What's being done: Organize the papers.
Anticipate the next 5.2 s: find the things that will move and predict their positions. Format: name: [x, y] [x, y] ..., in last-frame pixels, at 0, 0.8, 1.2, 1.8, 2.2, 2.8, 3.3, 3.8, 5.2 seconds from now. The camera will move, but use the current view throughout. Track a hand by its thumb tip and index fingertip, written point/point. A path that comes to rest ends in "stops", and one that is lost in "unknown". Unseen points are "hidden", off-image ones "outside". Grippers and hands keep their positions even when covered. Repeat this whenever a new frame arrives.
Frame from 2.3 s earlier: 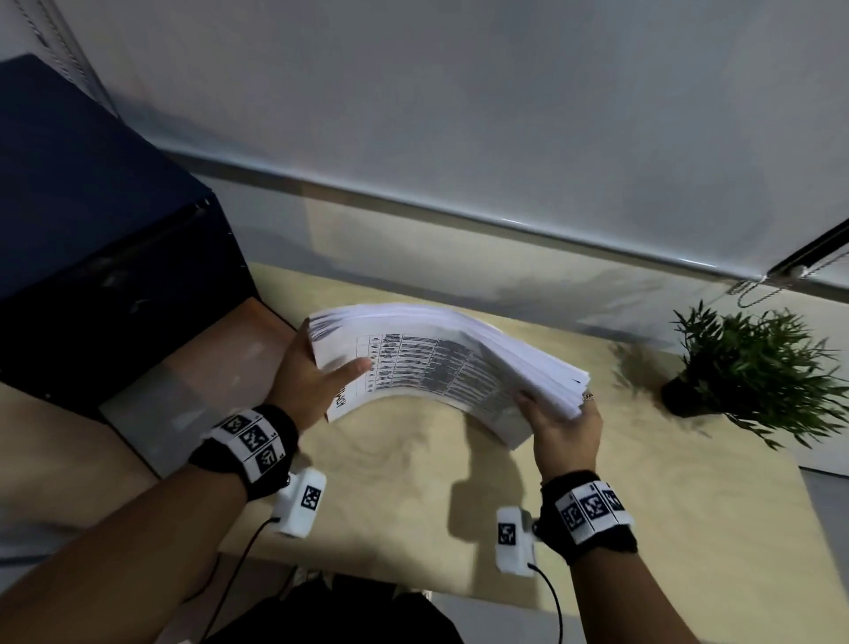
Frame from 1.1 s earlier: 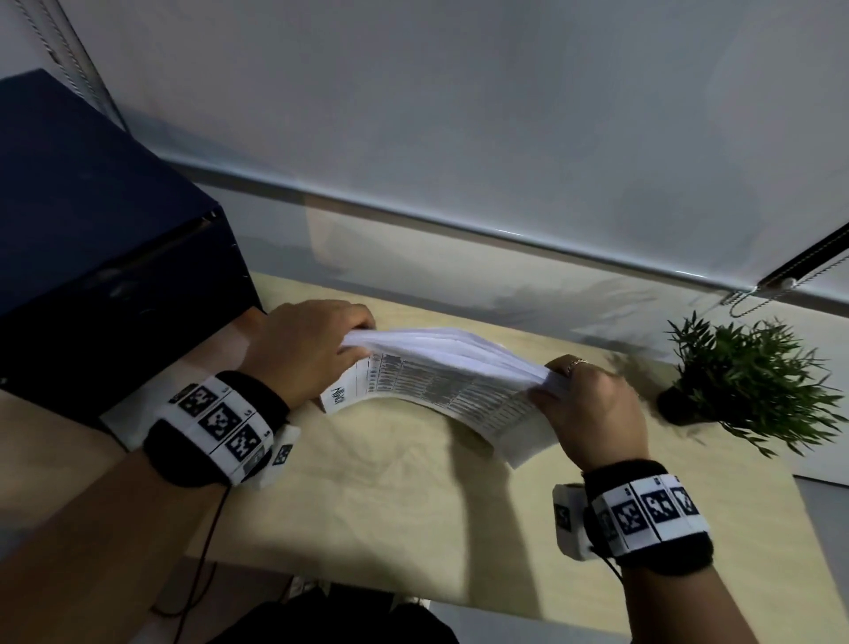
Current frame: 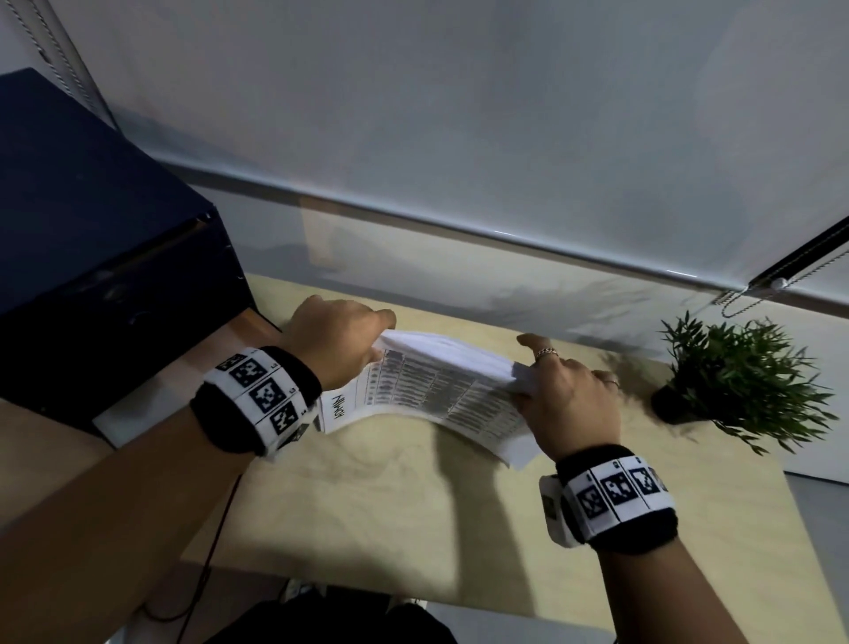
stack of printed papers marked ADMIN: [442, 381] [443, 340] [443, 364] [443, 366] [439, 365] [435, 362] [430, 376] [415, 327] [445, 364]
left hand: [383, 351]/[381, 329] [356, 331]/[336, 319] [372, 359]/[347, 325] [342, 321]/[344, 316] [362, 336]/[344, 311] [367, 337]/[344, 305] [362, 352]/[344, 331] [391, 275]/[356, 214] [352, 359]/[343, 336]
right hand: [512, 394]/[526, 340] [527, 373]/[547, 357] [515, 392]/[547, 362] [521, 403]/[561, 371] [547, 380]/[543, 376] [488, 416]/[537, 352] [523, 411]/[534, 377] [459, 312]/[478, 313] [518, 368]/[527, 362]

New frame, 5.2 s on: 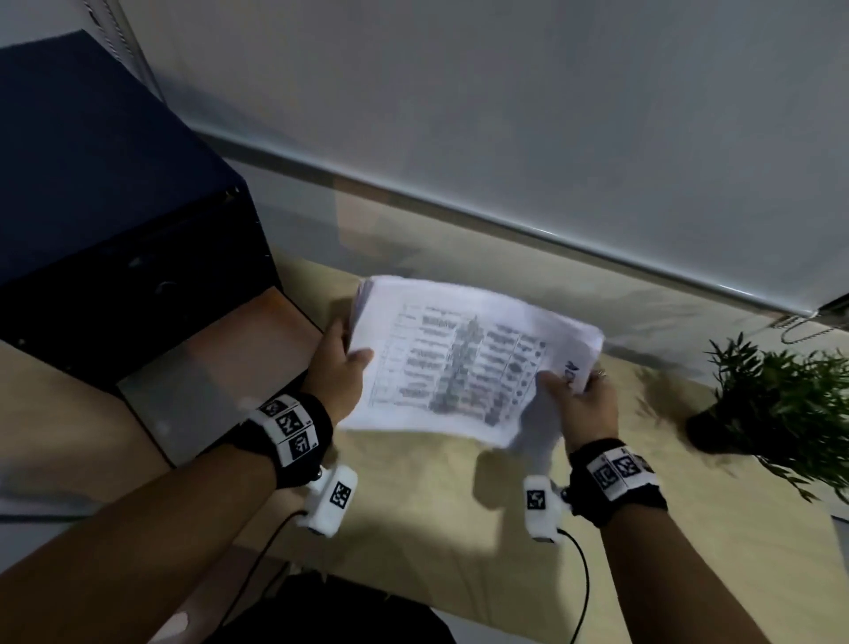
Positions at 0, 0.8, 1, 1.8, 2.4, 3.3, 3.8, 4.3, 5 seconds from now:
stack of printed papers marked ADMIN: [464, 364] [457, 371] [453, 371] [455, 393] [502, 316] [476, 347] [486, 347] [489, 340] [494, 355]
left hand: [368, 349]/[361, 325] [359, 321]/[368, 317] [377, 346]/[381, 320] [414, 373]/[413, 338] [436, 315]/[432, 291] [426, 325]/[411, 298] [409, 250]/[427, 253] [446, 305]/[435, 282] [420, 369]/[411, 341]
right hand: [542, 376]/[553, 370] [560, 378]/[564, 359] [544, 388]/[550, 368] [542, 409]/[552, 403] [540, 341]/[549, 325] [516, 365]/[549, 338] [593, 320]/[604, 300] [533, 351]/[562, 333] [542, 356]/[551, 353]

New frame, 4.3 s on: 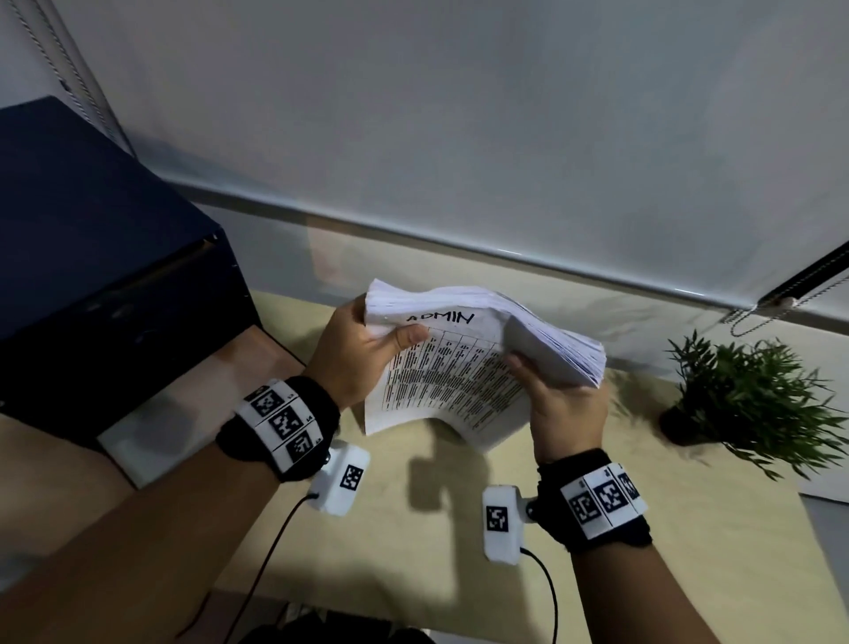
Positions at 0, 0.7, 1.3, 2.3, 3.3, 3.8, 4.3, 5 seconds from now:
stack of printed papers marked ADMIN: [467, 359] [474, 372] [435, 435] [457, 380] [460, 340] [455, 382] [448, 385] [423, 392]
left hand: [424, 330]/[412, 309] [405, 392]/[394, 365] [360, 426]/[356, 412] [358, 365]/[356, 360] [355, 378]/[342, 400] [351, 352]/[354, 350] [360, 380]/[352, 365] [324, 396]/[322, 386]
right hand: [508, 364]/[532, 346] [518, 369]/[526, 365] [523, 452]/[537, 470] [541, 395]/[545, 393] [543, 405]/[541, 395] [527, 412]/[547, 394] [513, 421]/[521, 414] [499, 425]/[498, 411]

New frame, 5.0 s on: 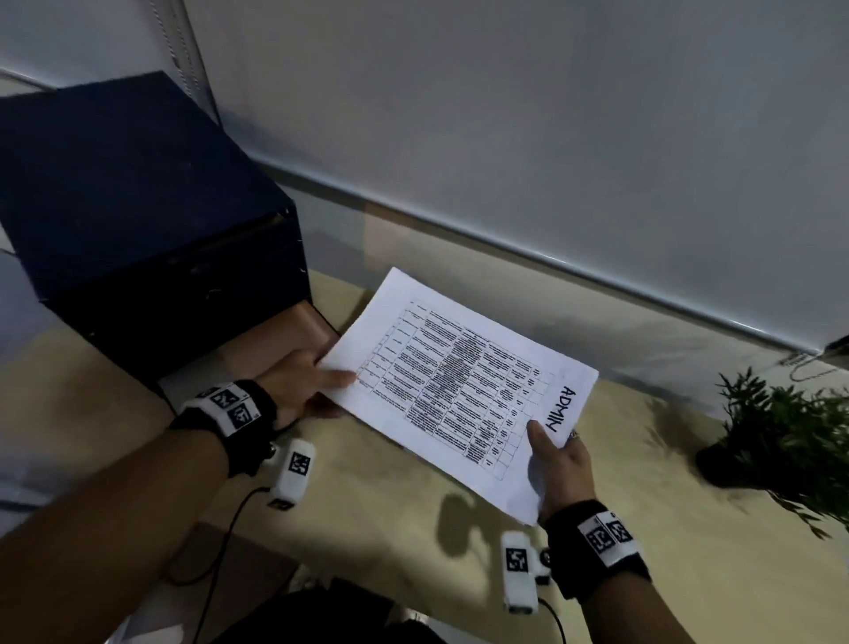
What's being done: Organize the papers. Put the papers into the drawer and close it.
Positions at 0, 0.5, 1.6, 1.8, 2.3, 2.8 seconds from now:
stack of printed papers marked ADMIN: [458, 386] [441, 431] [512, 371] [513, 358] [448, 434] [444, 397]
left hand: [365, 374]/[363, 366] [380, 398]/[357, 392] [443, 376]/[420, 364] [443, 370]/[424, 356] [401, 404]/[377, 405] [379, 394]/[362, 388]
right hand: [529, 431]/[530, 417] [530, 474]/[540, 469] [522, 407]/[528, 393] [523, 394]/[531, 378] [491, 443]/[488, 442] [497, 401]/[491, 384]

